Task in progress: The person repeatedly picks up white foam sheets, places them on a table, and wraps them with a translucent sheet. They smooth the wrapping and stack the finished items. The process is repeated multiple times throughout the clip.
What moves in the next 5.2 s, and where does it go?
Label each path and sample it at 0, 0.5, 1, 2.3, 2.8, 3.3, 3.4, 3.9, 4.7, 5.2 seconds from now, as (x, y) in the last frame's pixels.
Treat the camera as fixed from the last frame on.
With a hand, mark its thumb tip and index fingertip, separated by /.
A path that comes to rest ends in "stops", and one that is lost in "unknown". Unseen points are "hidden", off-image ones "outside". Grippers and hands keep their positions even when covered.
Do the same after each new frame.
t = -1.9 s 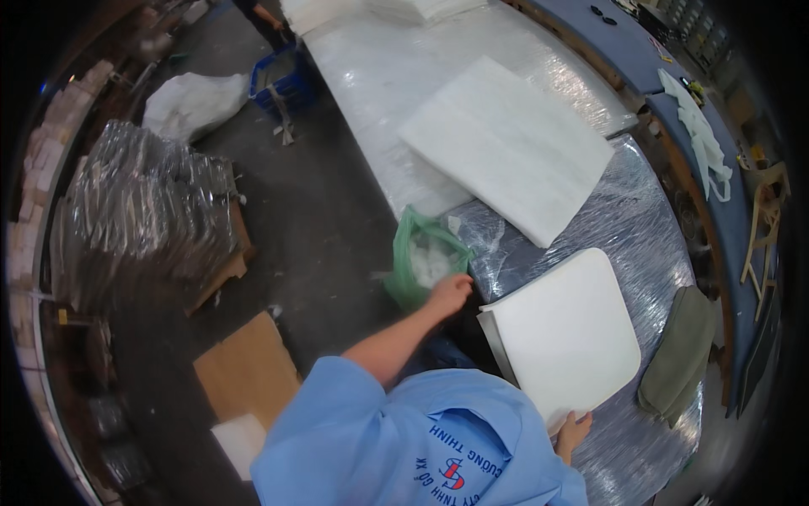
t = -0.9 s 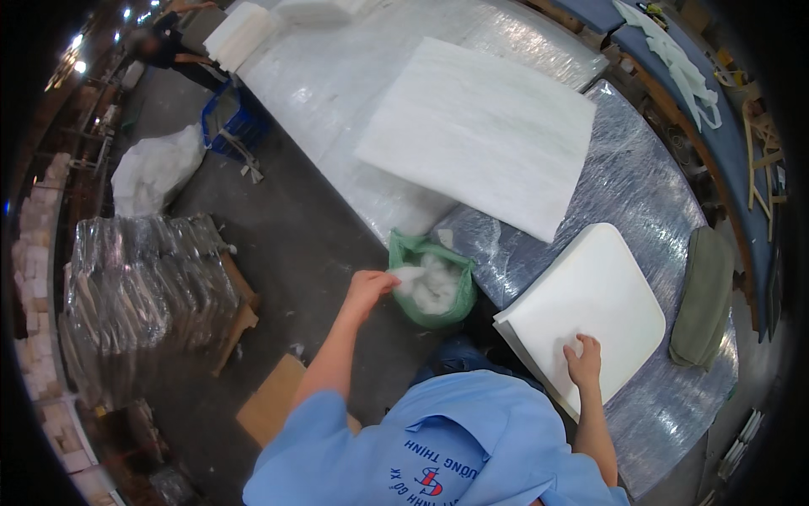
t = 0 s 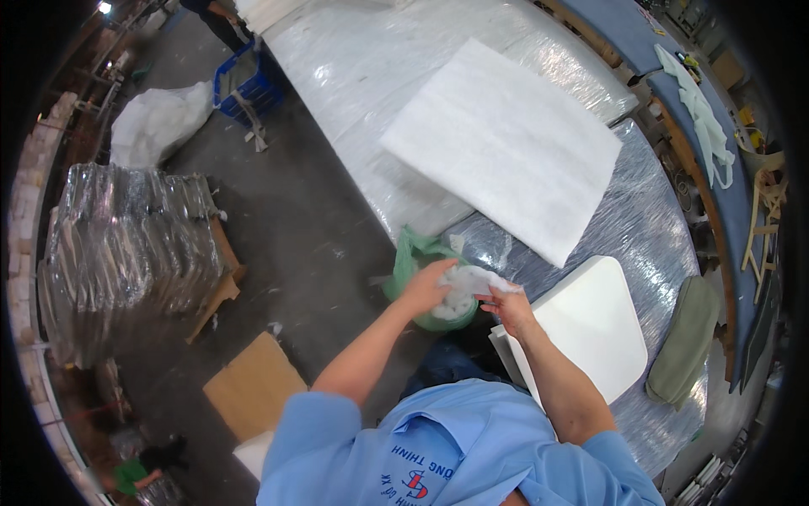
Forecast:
white foam seat cushion: (587, 326) (587, 326) (587, 326) (587, 326) (587, 326) (587, 326) (587, 326) (587, 326) (572, 347) (569, 345)
white fiber batting piece: (475, 282) (507, 270) (511, 278) (551, 332) (579, 373) (561, 397) (560, 385) (584, 341) (604, 272) (603, 267)
left hand: (450, 285)/(456, 257) (468, 278)/(476, 245) (496, 289)/(499, 289) (565, 332)/(563, 331) (583, 374)/(581, 373) (560, 395)/(557, 392) (566, 378)/(564, 374) (599, 336)/(595, 329) (599, 284)/(612, 270) (594, 297)/(609, 274)
right hand: (489, 283)/(482, 276) (542, 261)/(525, 261) (505, 280)/(500, 276) (554, 342)/(544, 342) (598, 384)/(589, 385) (587, 400)/(588, 393) (580, 393)/(580, 386) (591, 350)/(589, 350) (607, 278)/(603, 280) (618, 274)/(616, 276)

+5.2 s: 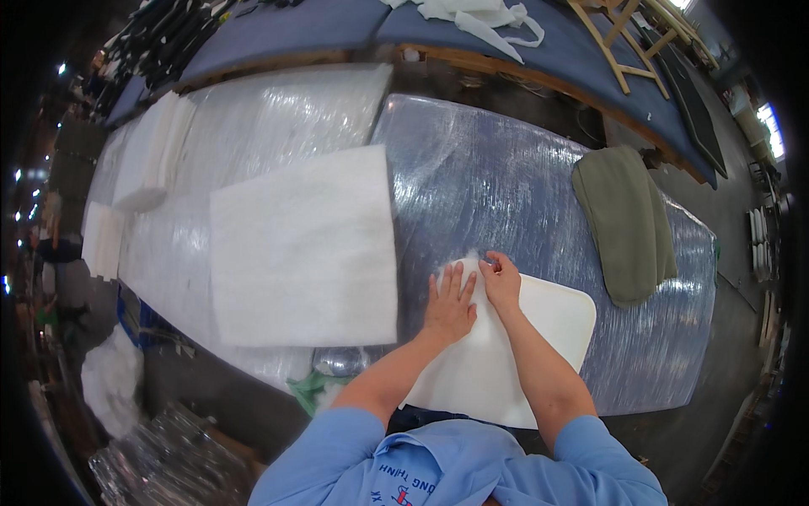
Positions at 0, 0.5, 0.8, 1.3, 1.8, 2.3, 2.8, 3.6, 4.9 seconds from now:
right hand: (482, 262)/(485, 262) (477, 240)/(481, 238) (465, 255)/(469, 261) (466, 231)/(467, 245) (444, 241)/(454, 262) (499, 218)/(476, 233) (517, 302)/(527, 283) (506, 334)/(525, 304) (389, 410)/(386, 398)

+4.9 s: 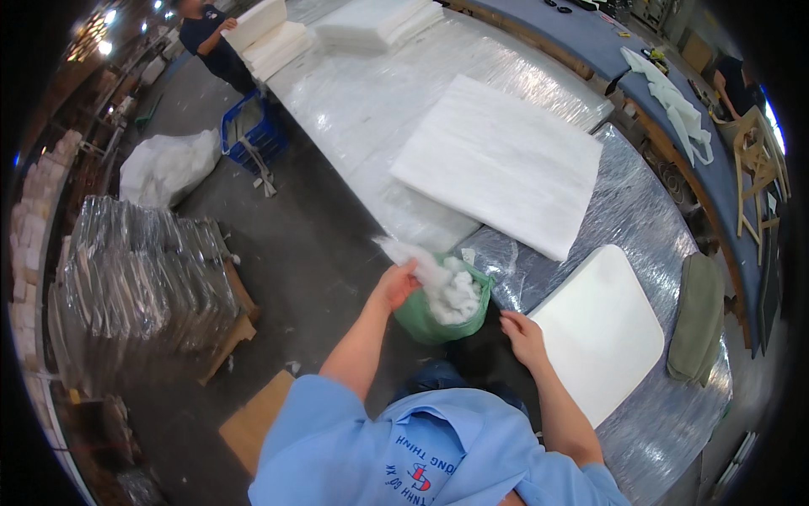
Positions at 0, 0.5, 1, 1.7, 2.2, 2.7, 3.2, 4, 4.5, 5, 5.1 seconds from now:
white fiber batting piece: (436, 278) (429, 279) (437, 282) (452, 306) (466, 312) (444, 339) (547, 300) (575, 417) (597, 416) (613, 375) (618, 375)
long white fiber batting strip: (407, 256) (387, 252) (389, 256) (419, 299) (421, 321) (390, 362) (357, 286) (445, 301) (446, 295) hidden hidden
left hand: (416, 256)/(426, 254) (376, 243)/(393, 243) (364, 241)/(383, 241) (423, 284)/(423, 238) (454, 308)/(450, 300) (439, 339)/(432, 340) (376, 245)/(381, 257) (438, 296)/(437, 293) (436, 281)/(439, 267) (610, 370)/(607, 365) (615, 368)/(610, 366)
right hand: (504, 322)/(503, 312) (435, 289)/(435, 281) (457, 277)/(454, 259) (440, 304)/(436, 292) (455, 315)/(460, 305) (449, 341)/(445, 337) (549, 305)/(547, 300) (593, 404)/(586, 405) (618, 407)/(616, 400) (630, 375)/(626, 364) (638, 380)/(632, 367)

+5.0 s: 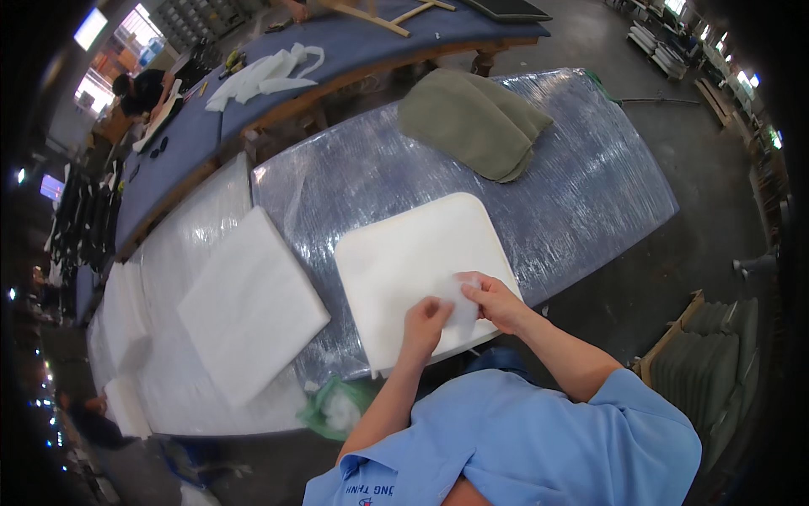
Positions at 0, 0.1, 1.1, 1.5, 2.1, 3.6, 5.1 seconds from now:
white foam seat cushion: (423, 272) (423, 272) (423, 272) (438, 280) (432, 277) (430, 277) (424, 280)
white fiber batting piece: (458, 301) (461, 294) (466, 225) (465, 203) (466, 200) (463, 202) (470, 199)
left hand: (450, 304)/(447, 301) (452, 295)/(450, 296) (457, 222)/(456, 227) (458, 212)/(454, 198) (469, 228)/(460, 201) (482, 232)/(463, 197) (487, 227)/(469, 199)
right hand: (463, 286)/(453, 279) (474, 275)/(461, 271) (474, 224)/(480, 228) (469, 212)/(479, 216) (468, 219)/(466, 208) (461, 202)/(461, 196) (478, 184)/(474, 185)

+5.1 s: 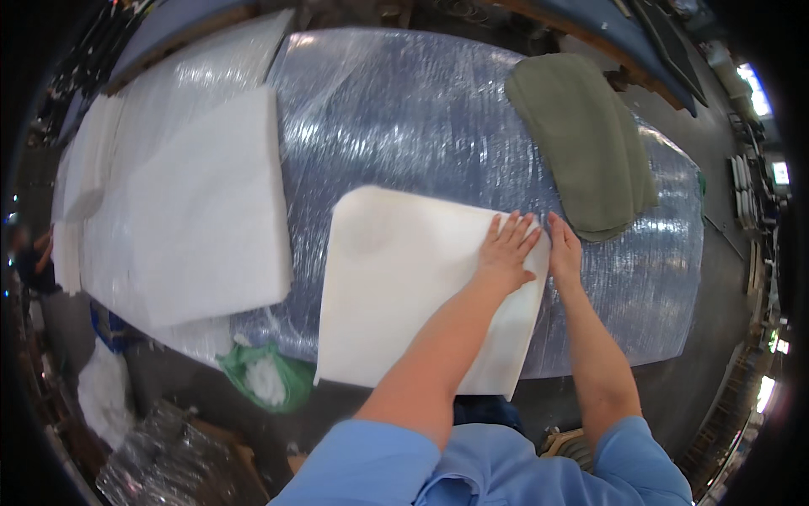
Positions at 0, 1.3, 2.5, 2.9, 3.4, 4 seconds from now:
white foam seat cushion: (430, 288) (463, 301) (465, 317) (463, 322) (437, 340) (370, 369)
left hand: (536, 274)/(536, 227) (510, 275)/(517, 238) (422, 371)/(412, 327) (419, 374)/(410, 327) (414, 375)/(413, 328) (271, 367)/(266, 344)
right hand: (557, 218)/(549, 212) (534, 221)/(540, 203) (502, 237)/(518, 206) (503, 238)/(523, 206) (440, 353)/(455, 311) (429, 384)/(440, 362)

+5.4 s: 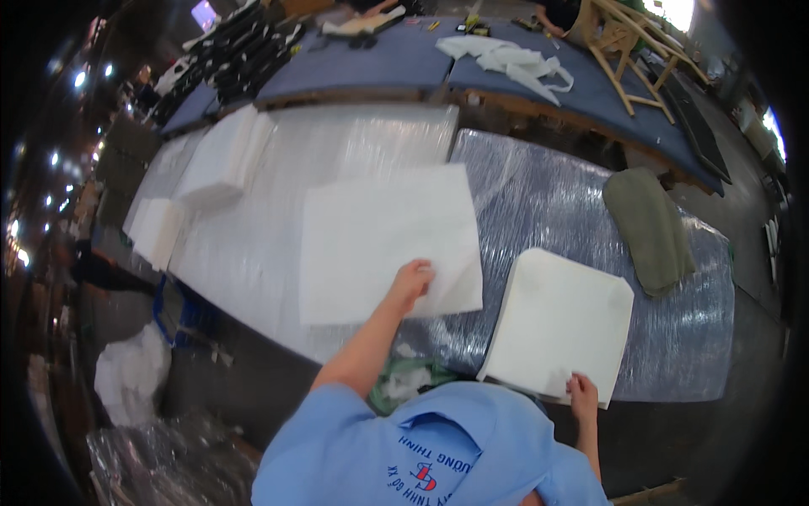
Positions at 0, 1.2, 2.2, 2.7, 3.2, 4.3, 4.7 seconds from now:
folded white tissue: hidden (464, 379) (518, 455) outside hidden (529, 312) (555, 318)
left hand: (435, 272)/(434, 262) (429, 296)/(440, 289) unknown
right hand: (572, 379)/(572, 373) (487, 366)/(490, 364) (561, 346)/(553, 352) (549, 344)/(541, 350) (547, 351)/(539, 357) stops

